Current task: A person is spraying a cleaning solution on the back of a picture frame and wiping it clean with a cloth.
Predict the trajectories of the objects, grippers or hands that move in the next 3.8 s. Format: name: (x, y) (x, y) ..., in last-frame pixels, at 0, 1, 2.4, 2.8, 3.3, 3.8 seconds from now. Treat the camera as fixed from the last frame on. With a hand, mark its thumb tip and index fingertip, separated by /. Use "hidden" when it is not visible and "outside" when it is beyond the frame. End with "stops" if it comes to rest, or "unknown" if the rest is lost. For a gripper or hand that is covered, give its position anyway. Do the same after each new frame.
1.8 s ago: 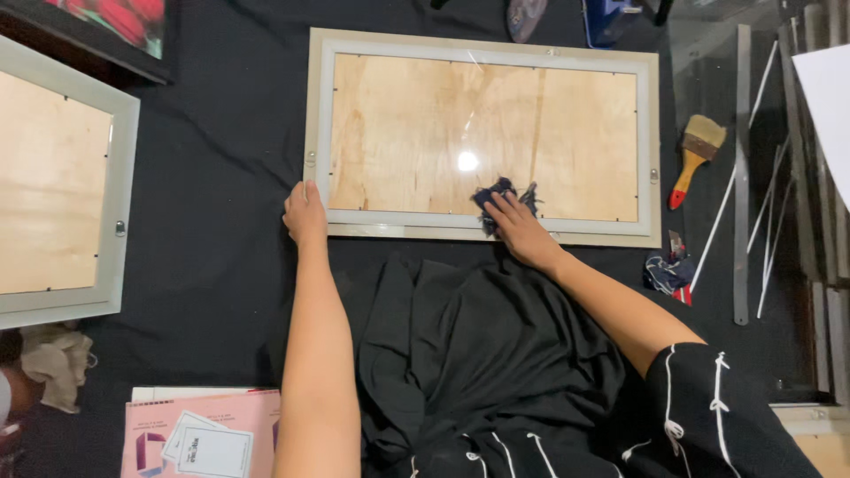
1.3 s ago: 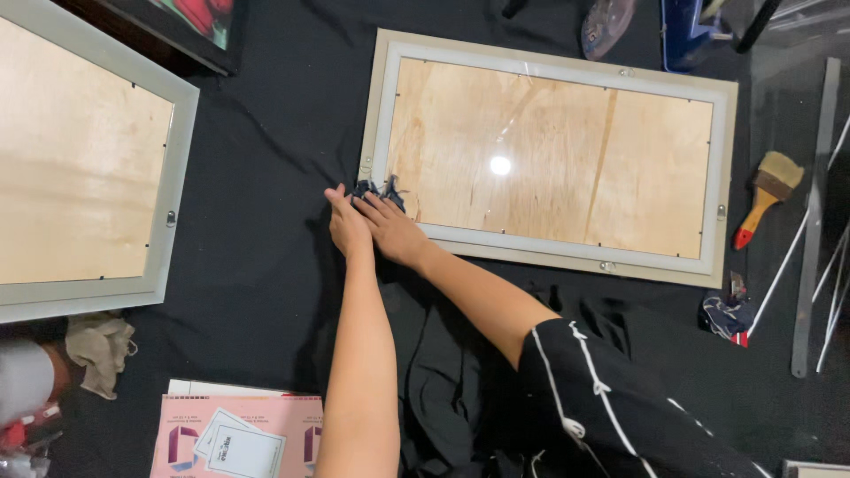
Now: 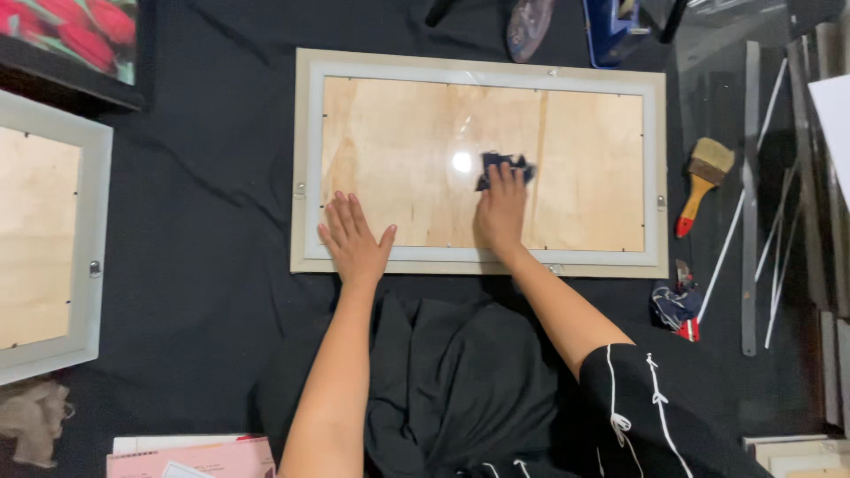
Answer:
dark blue wiping cloth: (505, 171) (523, 153) (315, 139) (551, 121) (608, 134) (354, 114)
left hand: (394, 227)/(352, 196) (423, 211)/(397, 180) (424, 225)/(412, 196) (426, 206)/(399, 176) (428, 205)/(400, 177) (426, 221)/(407, 194)
right hand: (486, 193)/(491, 166) (510, 174)/(508, 149) (308, 174)/(296, 151) (531, 140)/(531, 117) (574, 136)/(615, 122) (345, 146)/(338, 112)

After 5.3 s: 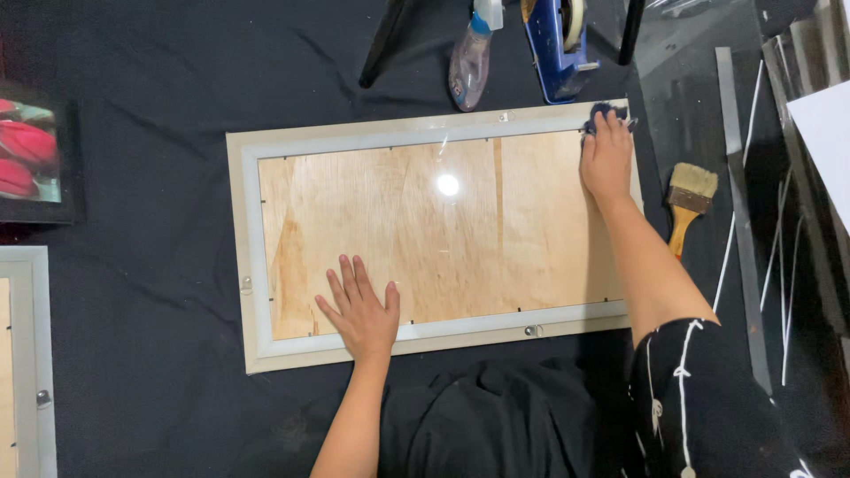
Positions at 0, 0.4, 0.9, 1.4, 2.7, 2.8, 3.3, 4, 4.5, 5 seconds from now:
dark blue wiping cloth: (606, 119) (555, 121) (403, 126) (247, 135) (413, 179) (341, 197) (338, 212) (595, 218) (349, 249) (321, 269)
left hand: (390, 286)/(357, 260) (389, 287)/(354, 261) (390, 284)/(355, 258) (401, 292)/(366, 253) (388, 280)/(350, 259) (374, 292)/(355, 270) (390, 283)/(350, 265) (391, 279)/(354, 258) (298, 292)/(287, 282) (296, 292)/(272, 284)
right hand: (589, 134)/(597, 113) (532, 127)/(545, 106) (386, 144)/(389, 119) (242, 166)/(230, 142) (402, 204)/(397, 180) (340, 226)/(326, 201) (340, 241)/(321, 219) (572, 229)/(599, 206) (344, 271)/(331, 245) (330, 298)/(310, 277)

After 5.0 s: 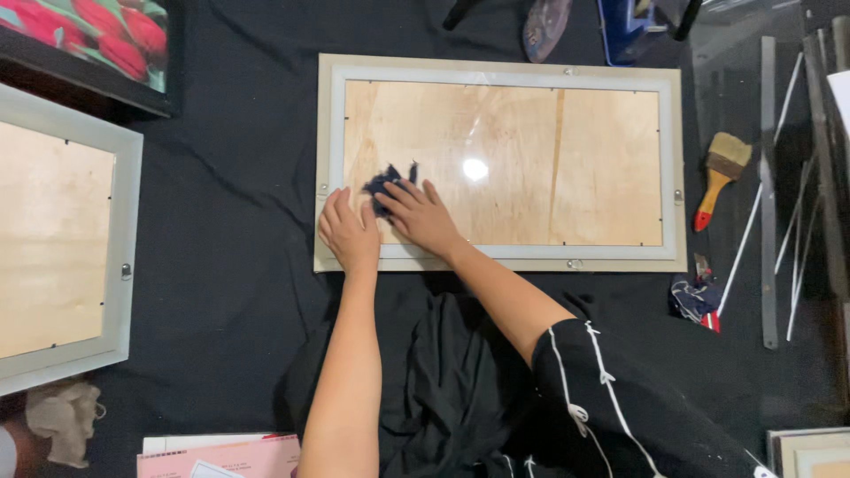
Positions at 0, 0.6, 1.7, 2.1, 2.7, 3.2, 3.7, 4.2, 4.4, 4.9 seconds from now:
dark blue wiping cloth: (388, 190) (661, 199) (339, 203) (347, 227) (376, 241) (556, 234) (656, 235) (545, 225) (579, 228) (650, 194)
left hand: (367, 203)/(348, 191) (473, 243)/(445, 202) (290, 224)/(289, 216) (323, 213)/(313, 207) (415, 230)/(383, 221) (572, 276)/(583, 246) (660, 278)/(679, 252) (548, 270)/(566, 249) (584, 271)/(601, 250) (650, 229)/(669, 198)
right hand: (392, 218)/(377, 195) (647, 210)/(664, 191) (335, 229)/(318, 207) (380, 219)/(358, 192) (603, 233)/(599, 226) (697, 203)/(690, 192) (743, 216)/(735, 206) (729, 210)/(720, 200) (734, 211)/(726, 201) (709, 210)/(699, 200)

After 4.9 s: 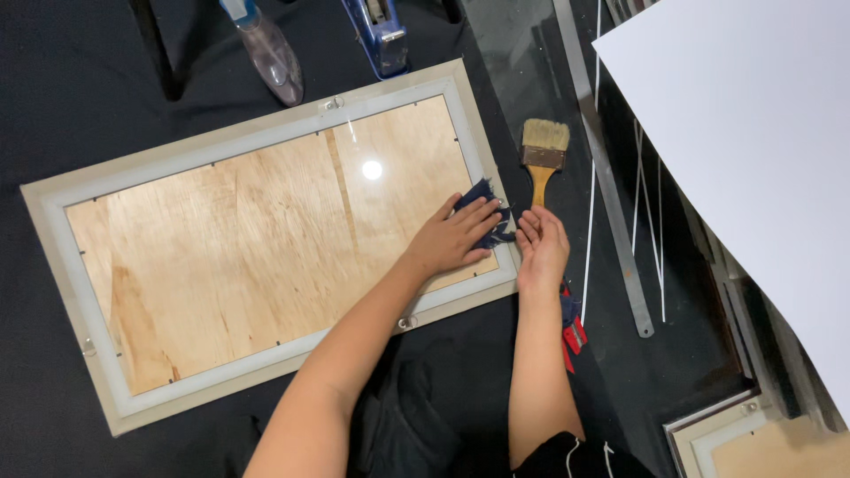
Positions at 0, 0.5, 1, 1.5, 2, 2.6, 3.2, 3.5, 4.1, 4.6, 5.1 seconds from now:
dark blue wiping cloth: (482, 215) (453, 113) (452, 80) (522, 237) (425, 83) (446, 251) (381, 133) (413, 293) (327, 124) (330, 288) (247, 114)
left hand: (493, 255)/(502, 214) (481, 144)/(475, 112) (467, 94)/(458, 62) (522, 280)/(533, 254) (441, 100)/(432, 67) (453, 280)/(456, 246) (403, 161)/(394, 126) (417, 323)/(429, 292) (344, 137)/(326, 110) (348, 305)/(334, 272) (257, 120)/(215, 95)
right hand: (545, 218)/(536, 207) (522, 215)/(515, 205) (508, 216)/(502, 208) (580, 222)/(567, 211) (546, 212)/(533, 203) (492, 207)/(491, 195) (460, 209)/(476, 187) (464, 208)/(482, 189) (424, 229)/(452, 194) (438, 225)/(455, 195) (430, 229)/(453, 194)

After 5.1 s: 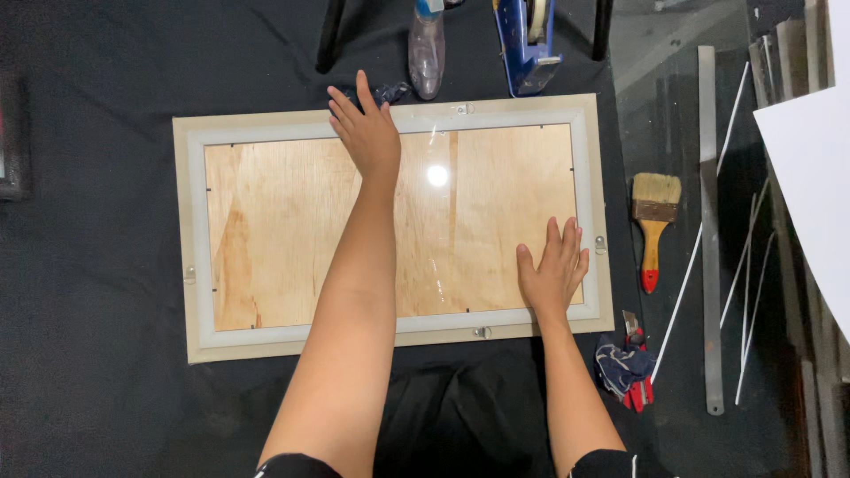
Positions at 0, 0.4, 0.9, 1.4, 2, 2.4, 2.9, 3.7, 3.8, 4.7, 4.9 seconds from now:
dark blue wiping cloth: (379, 98) (374, 236) (343, 177) (340, 206) (351, 265) (313, 124) (311, 321) (278, 203) (278, 268) (245, 224) (241, 315)
left hand: (383, 105)/(358, 74) (396, 273)/(395, 240) (366, 197)/(353, 169) (364, 232)/(355, 200) (368, 291)/(368, 259) (346, 132)/(323, 104) (325, 352)/(328, 318) (307, 225)/(291, 191) (301, 293)/(294, 259) (274, 244)/(259, 212) (262, 341)/(255, 309)
right hand: (523, 247)/(553, 220) (519, 250)/(552, 223) (523, 249)/(554, 222) (521, 249)/(553, 223) (477, 249)/(494, 222) (478, 247)/(495, 219) (478, 250)/(496, 223) stops

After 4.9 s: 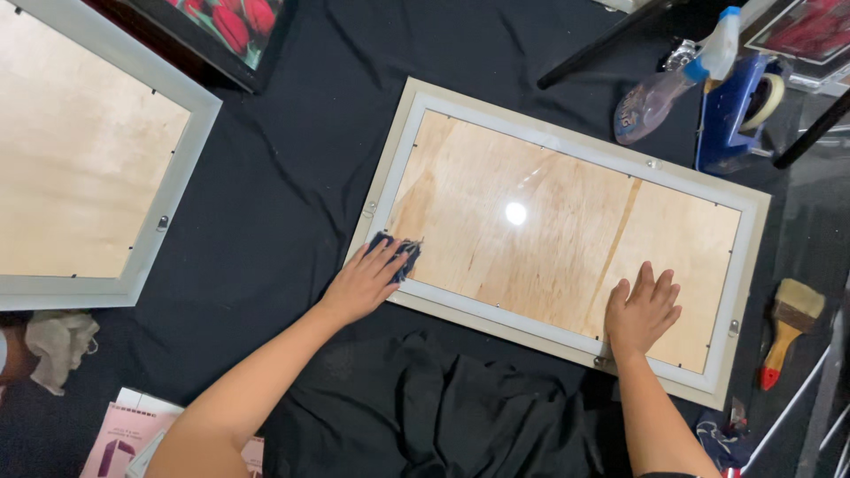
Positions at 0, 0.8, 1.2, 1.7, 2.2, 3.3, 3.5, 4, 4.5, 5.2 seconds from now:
dark blue wiping cloth: (394, 255) (413, 116) (371, 252) (369, 251) (491, 296) (700, 365) (643, 319) (714, 345) (641, 262) (650, 179)
left hand: (402, 285)/(410, 254) (429, 137)/(418, 105) (391, 286)/(383, 245) (323, 233)/(328, 229) (371, 256)/(358, 245) (506, 337)/(492, 289) (504, 330)/(493, 287) (542, 311)/(526, 265) (560, 291)/(556, 255) (547, 290)/(554, 264)
right hand: (624, 282)/(647, 265) (624, 279)/(647, 263) (625, 276)/(650, 260) (367, 288)/(362, 255) (475, 318)/(470, 288) (696, 355)/(729, 359) (610, 315)/(640, 300) (696, 339)/(725, 333) (625, 275)/(632, 249) (631, 188)/(639, 165)

